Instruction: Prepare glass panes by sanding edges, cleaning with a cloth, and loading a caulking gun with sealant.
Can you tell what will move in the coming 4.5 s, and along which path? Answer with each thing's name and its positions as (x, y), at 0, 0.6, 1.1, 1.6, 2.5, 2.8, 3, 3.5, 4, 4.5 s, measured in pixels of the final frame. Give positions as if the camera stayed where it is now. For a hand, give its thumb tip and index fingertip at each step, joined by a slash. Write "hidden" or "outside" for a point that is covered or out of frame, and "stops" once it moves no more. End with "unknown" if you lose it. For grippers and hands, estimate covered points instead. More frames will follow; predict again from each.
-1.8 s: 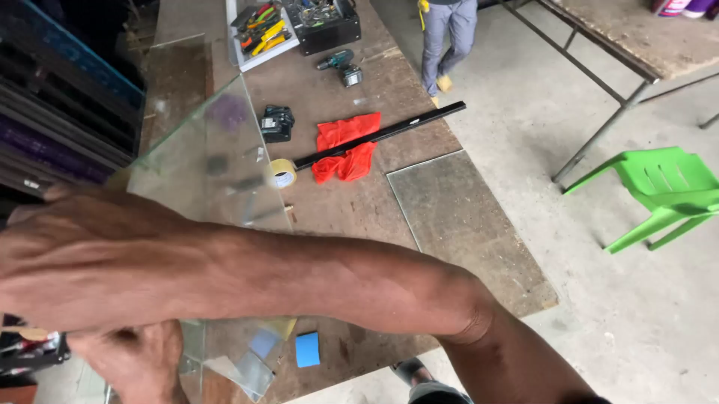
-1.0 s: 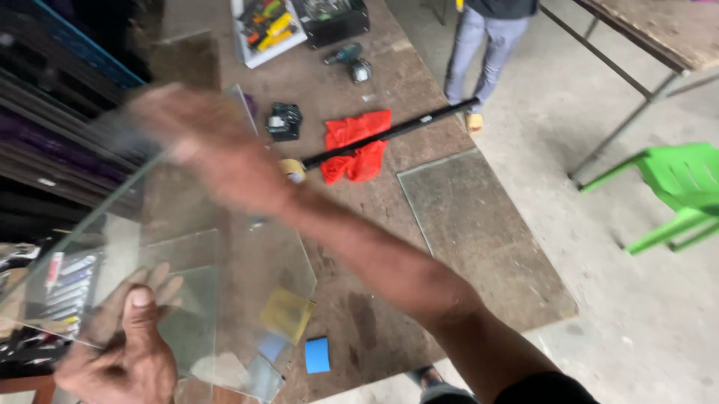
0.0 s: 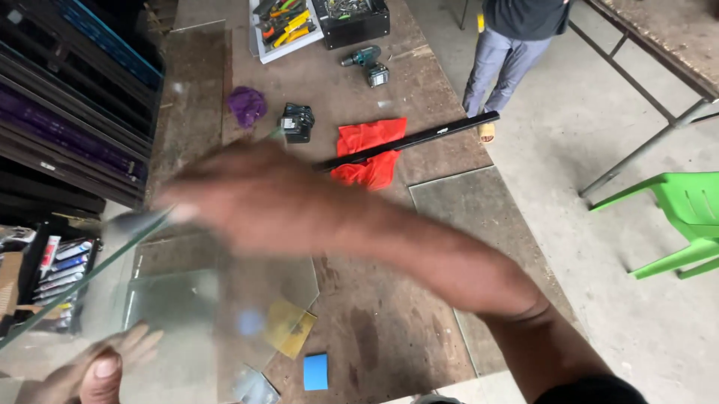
large clear glass pane: (191, 281) (166, 293) (162, 291) (136, 301) (175, 300) (214, 288) (234, 252) (241, 245) (257, 242) (227, 328)
folded grey sandpaper sheet: (137, 224) (128, 209) (265, 155) (239, 192) (306, 275) (298, 230) (320, 201) (338, 199) (325, 183) (182, 143)
left hand: (102, 341)/(149, 327) (117, 331)/(128, 312) (116, 347)/(120, 324) (97, 365)/(107, 342) (102, 338)/(118, 319) (161, 295)/(173, 283) (187, 285)/(204, 275) (94, 276)/(76, 276) (236, 144)/(222, 152) (174, 209)/(160, 218)
right hand: (223, 209)/(158, 211) (188, 208)/(145, 205) (269, 185)/(277, 152) (248, 222)/(249, 191) (313, 281)/(307, 267) (312, 222)/(302, 226) (326, 190)/(316, 184) (336, 197)/(329, 193) (325, 188)/(318, 171) (224, 185)/(219, 142)

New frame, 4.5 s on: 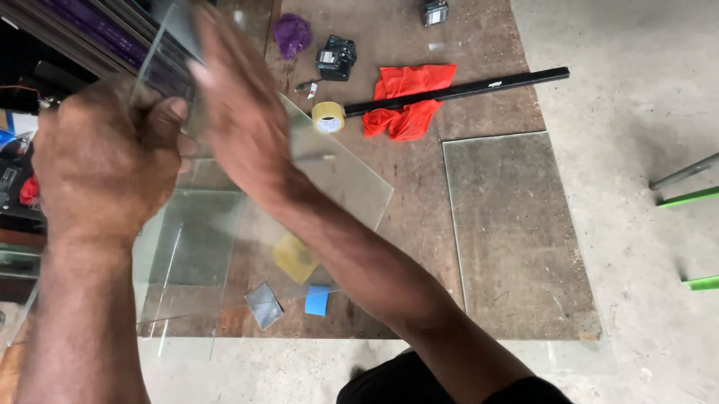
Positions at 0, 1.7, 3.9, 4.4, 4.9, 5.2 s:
large clear glass pane: (213, 224) (181, 255) hidden (179, 367) (251, 365) (253, 363)
folded grey sandpaper sheet: (180, 31) (118, 201) (357, 220) (405, 199) stops
left hand: (170, 100)/(157, 107) (76, 247)/(99, 246) unknown
right hand: (226, 88)/(214, 34) (135, 173)/(122, 154) (370, 198)/(373, 210) (338, 240)/(337, 243) (331, 227)/(346, 234) (356, 227)/(357, 219)

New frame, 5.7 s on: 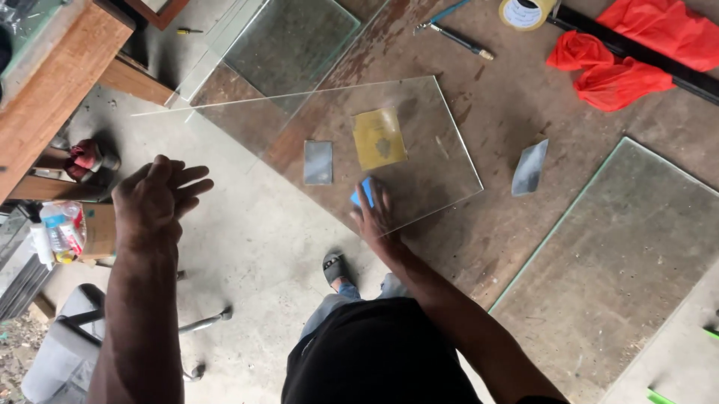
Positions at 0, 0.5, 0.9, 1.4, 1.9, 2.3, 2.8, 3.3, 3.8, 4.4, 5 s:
large clear glass pane: (303, 191) (289, 172) (285, 163) (268, 180) (281, 171) (273, 172) (316, 184) (360, 192) (369, 190) (380, 179) (387, 177)
blue sanding pad: (363, 194) (376, 156) (372, 165) hidden hidden hidden hidden (589, 81) stops
yellow sandpaper sheet: (380, 138) (380, 138) (347, 127) (336, 137) (338, 135) (318, 131) (488, 197) (612, 32) stops
small grey sandpaper square: (318, 163) (318, 163) (318, 163) (315, 161) (317, 161) (316, 157) (483, 229) (594, 12) stops
left hand: (164, 157)/(182, 168) (157, 136)/(181, 144) (162, 115)/(186, 122) (155, 130)/(180, 136) (161, 125)/(183, 131) (155, 127)/(178, 132) (193, 180)/(204, 186) (249, 236)/(259, 238) (275, 240)/(280, 238) (286, 242)/(306, 247) (277, 281)/(295, 288)
right hand: (350, 215)/(359, 188) (361, 159)/(382, 140) (303, 171)/(350, 122) (310, 166)/(350, 136) (322, 157)/(365, 143) (322, 165)/(322, 166) (475, 248)/(481, 232) (597, 65)/(644, 62) (473, 125)/(488, 108) (444, 203)/(451, 199) (421, 230)/(435, 217)

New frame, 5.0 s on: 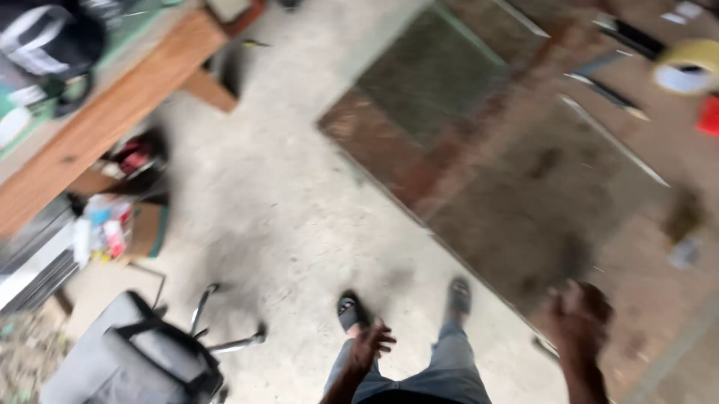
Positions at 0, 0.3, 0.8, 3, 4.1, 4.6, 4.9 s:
purple cloth: hidden hidden hidden outside (273, 365) (427, 379) (508, 374)
left hand: (376, 322)/(388, 331) (318, 382)/(307, 374) (266, 266)/(268, 264) outside (377, 288)/(376, 300) (405, 296)/(413, 306) (394, 290)/(408, 299)
right hand: (555, 291)/(572, 279) (487, 268)/(505, 259) (337, 185)/(343, 173) (432, 108)/(452, 118) (271, 371)/(299, 389) (429, 389)/(449, 385) (508, 380)/(525, 369)

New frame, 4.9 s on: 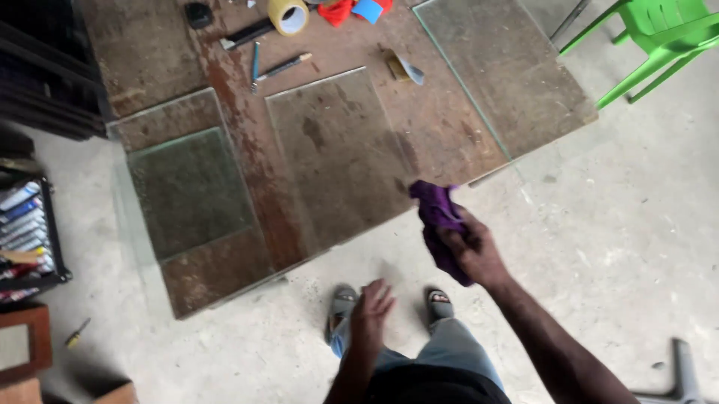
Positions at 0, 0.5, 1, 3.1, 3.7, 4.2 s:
large clear glass pane: (343, 174) (336, 199) (317, 182) (304, 215) (336, 168) (348, 131)
purple cloth: (442, 228) (331, 283) (320, 81) (262, 24) (301, 16) (311, 21)
left hand: (362, 291)/(377, 280) (315, 308)/(303, 290) (291, 311)/(293, 303) (272, 390)/(275, 365) (363, 300)/(357, 305) (413, 207)/(369, 225)
right hand: (445, 230)/(442, 214) (338, 332)/(305, 329) (310, 94)/(295, 81) (279, 31)/(264, 18) outside/(303, 11) outside/(304, 7)

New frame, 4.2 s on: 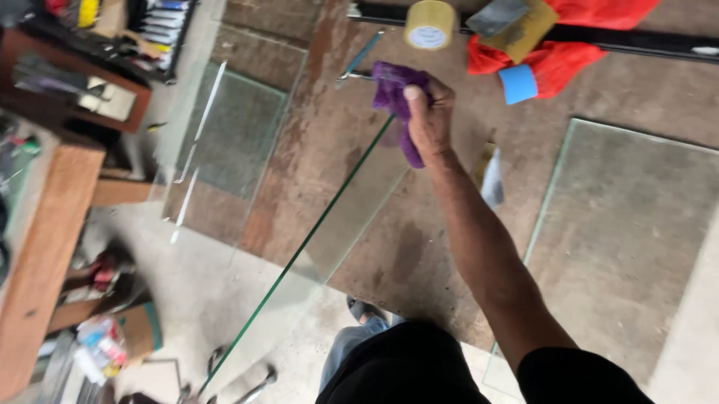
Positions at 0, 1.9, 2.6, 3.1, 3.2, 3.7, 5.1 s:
large clear glass pane: (309, 252) (117, 216) (136, 199) (248, 199) (218, 216) (142, 351) (150, 329)
purple cloth: (399, 103) hidden (349, 96) (402, 266) (330, 303) outside outside
left hand: (279, 370)/(234, 351) outside/(27, 248) outside/(8, 259) (77, 65)/(73, 45) (61, 93)/(24, 10) outside outside

